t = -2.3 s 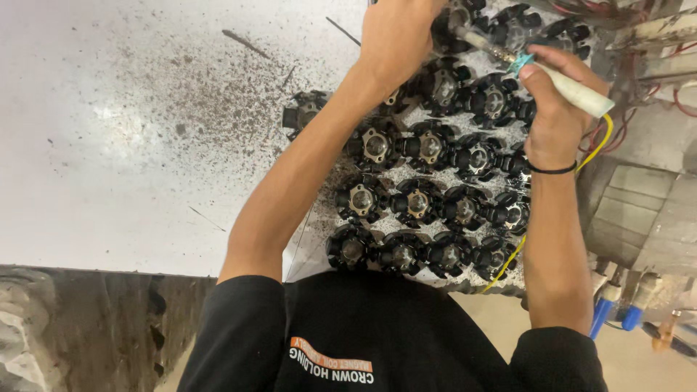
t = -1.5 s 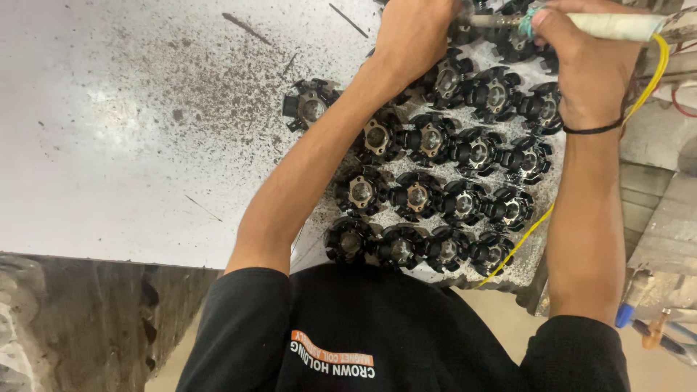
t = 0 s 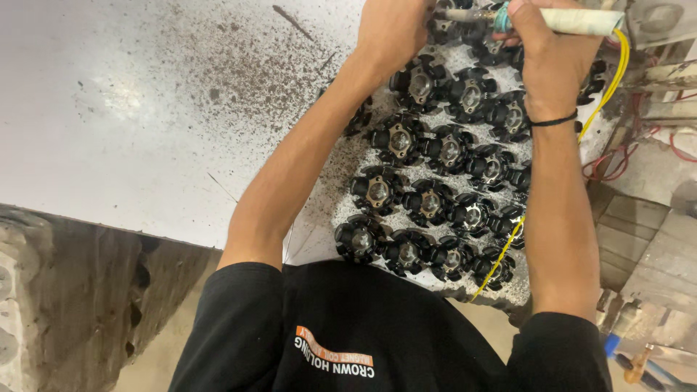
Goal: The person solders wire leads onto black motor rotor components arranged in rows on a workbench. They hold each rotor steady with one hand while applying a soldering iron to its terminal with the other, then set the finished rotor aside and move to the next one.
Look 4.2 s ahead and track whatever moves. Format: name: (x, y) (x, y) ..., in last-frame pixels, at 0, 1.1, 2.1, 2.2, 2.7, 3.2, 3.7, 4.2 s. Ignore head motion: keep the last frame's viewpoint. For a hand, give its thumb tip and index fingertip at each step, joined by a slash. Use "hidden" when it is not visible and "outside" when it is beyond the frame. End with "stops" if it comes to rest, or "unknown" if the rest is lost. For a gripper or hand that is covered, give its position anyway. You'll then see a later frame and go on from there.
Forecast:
white soldering iron with teal collar: (514, 17) (486, 113) (459, 199) (459, 196) (454, 190) (457, 225) (431, 255) (427, 250)
left hand: (424, 18)/(425, 13) (393, 104)/(402, 89) (371, 157)/(383, 145) (375, 160)/(385, 146) (380, 161)/(388, 148) (347, 198)/(366, 186) (353, 212)/(364, 197) (361, 210)/(370, 198)
right hand: (520, 8)/(521, 4) (488, 115)/(490, 107) (455, 204)/(464, 184) (455, 201)/(463, 182) (451, 187)/(461, 178) (459, 223)/(465, 204) (425, 255)/(434, 239) (424, 246)/(432, 234)

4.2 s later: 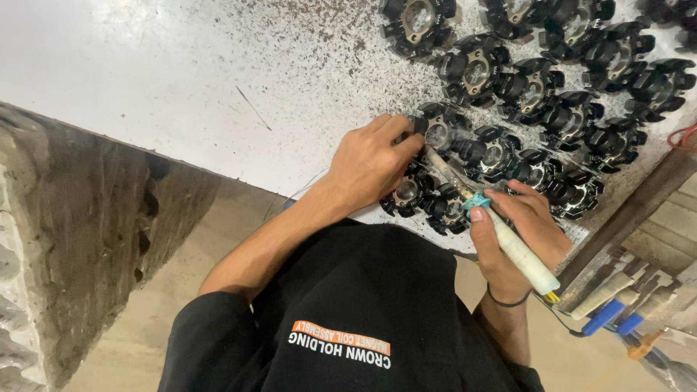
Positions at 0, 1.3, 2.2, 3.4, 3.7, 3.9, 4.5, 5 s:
white soldering iron with teal collar: (481, 209) (447, 268) (511, 115) (539, 62) (508, 79) (497, 81) (488, 78) (486, 82)
thin solder wire: (309, 182) (304, 196) (269, 95) hidden hidden hidden hidden hidden
left hand: (404, 156)/(418, 142) (370, 215)/(385, 198) (379, 12)/(389, 5) (377, 22)/(389, 10) unknown
right hand: (479, 205)/(490, 192) (442, 268)/(456, 252) (519, 134)/(531, 102) (558, 67)/(541, 50) (522, 83)/(523, 59) (503, 90)/(510, 62) (490, 88)/(497, 60) (490, 93)/(500, 64)

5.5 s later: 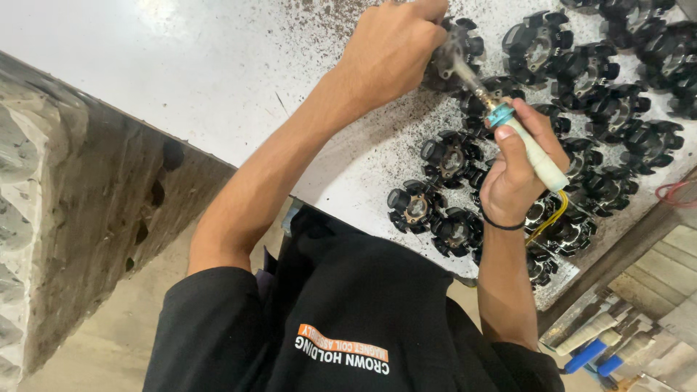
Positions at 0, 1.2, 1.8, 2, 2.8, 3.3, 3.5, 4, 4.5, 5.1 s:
white soldering iron with teal collar: (504, 119) (535, 383) outside outside (574, 312) (582, 313) (582, 313) (582, 313) hidden hidden
blue soldering iron with cream collar: (609, 338) (609, 338) (609, 338) (609, 338) (609, 338) (596, 314) (589, 337) (513, 291) (490, 266) (443, 282)
thin solder wire: hidden (470, 321) (455, 286) (451, 286) (452, 283) (453, 295) (454, 297) (445, 284) (436, 270) (381, 210)
left hand: (426, 50)/(431, 47) (464, 306)/(478, 319) (457, 278)/(462, 280) (452, 281)/(459, 282) (453, 279)/(456, 280) (451, 290)/(458, 294) (451, 290)/(459, 294) (487, 309)/(495, 311) (415, 256)/(439, 257) (361, 219)/(381, 208)
right hand: (506, 131)/(518, 104) outside/(532, 383) outside outside (532, 314)/(549, 318) (554, 321)/(570, 326) (550, 336)/(561, 346) (464, 299)/(486, 306) (479, 298)/(469, 247) (420, 289)/(425, 271)

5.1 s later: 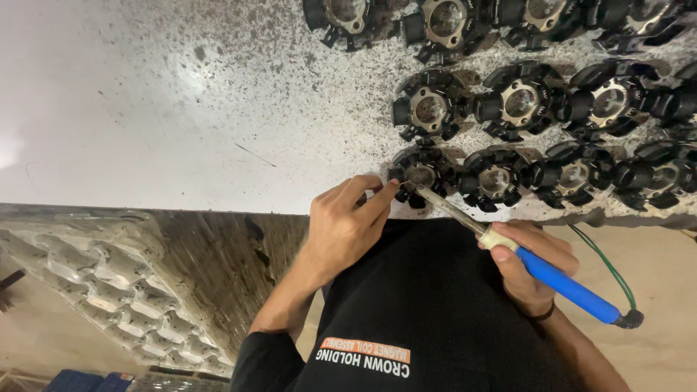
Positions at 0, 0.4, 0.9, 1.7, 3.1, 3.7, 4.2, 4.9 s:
blue soldering iron with cream collar: (499, 242) (502, 238) (502, 243) (504, 239) (522, 176) (520, 171) (527, 170) (608, 145)
thin solder wire: (401, 183) (316, 214) hidden hidden hidden hidden (312, 204) (371, 107)
left hand: (385, 201)/(396, 183) (392, 205)/(399, 184) (384, 210)/(397, 182) (384, 206)/(396, 183) (395, 133)/(404, 116) (394, 133)/(406, 110) (395, 133)/(405, 110) (383, 137)/(398, 114)
right hand: (494, 247)/(497, 223) (503, 243)/(500, 221) (503, 247)/(501, 223) (508, 245)/(504, 222) (523, 181)/(522, 160) (523, 172)/(519, 153) (535, 176)/(529, 156) (607, 155)/(604, 122)

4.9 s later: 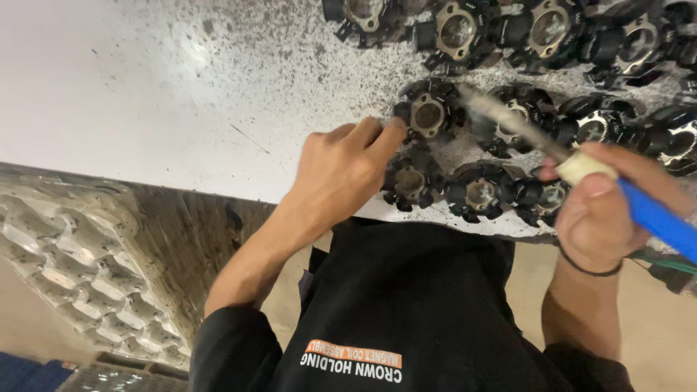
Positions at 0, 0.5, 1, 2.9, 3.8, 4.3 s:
blue soldering iron with cream collar: (588, 172) (549, 104) (554, 97) outside outside outside
thin solder wire: (373, 109) (432, 34) hidden hidden hidden hidden
left hand: (382, 139)/(399, 119) (395, 49)/(426, 22) (415, 50)/(426, 37) outside outside outside
right hand: (586, 182)/(586, 151) (554, 107)/(551, 88) (568, 97)/(565, 79) outside outside outside

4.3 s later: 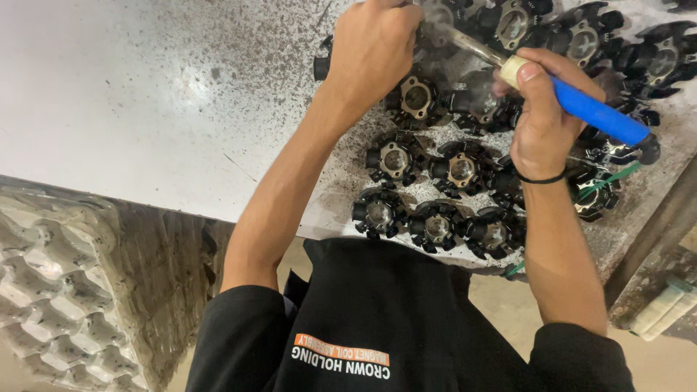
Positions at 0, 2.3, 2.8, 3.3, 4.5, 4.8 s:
blue soldering iron with cream collar: (519, 72) outside outside outside outside outside
right hand: (536, 70)/(532, 53) outside outside outside outside outside

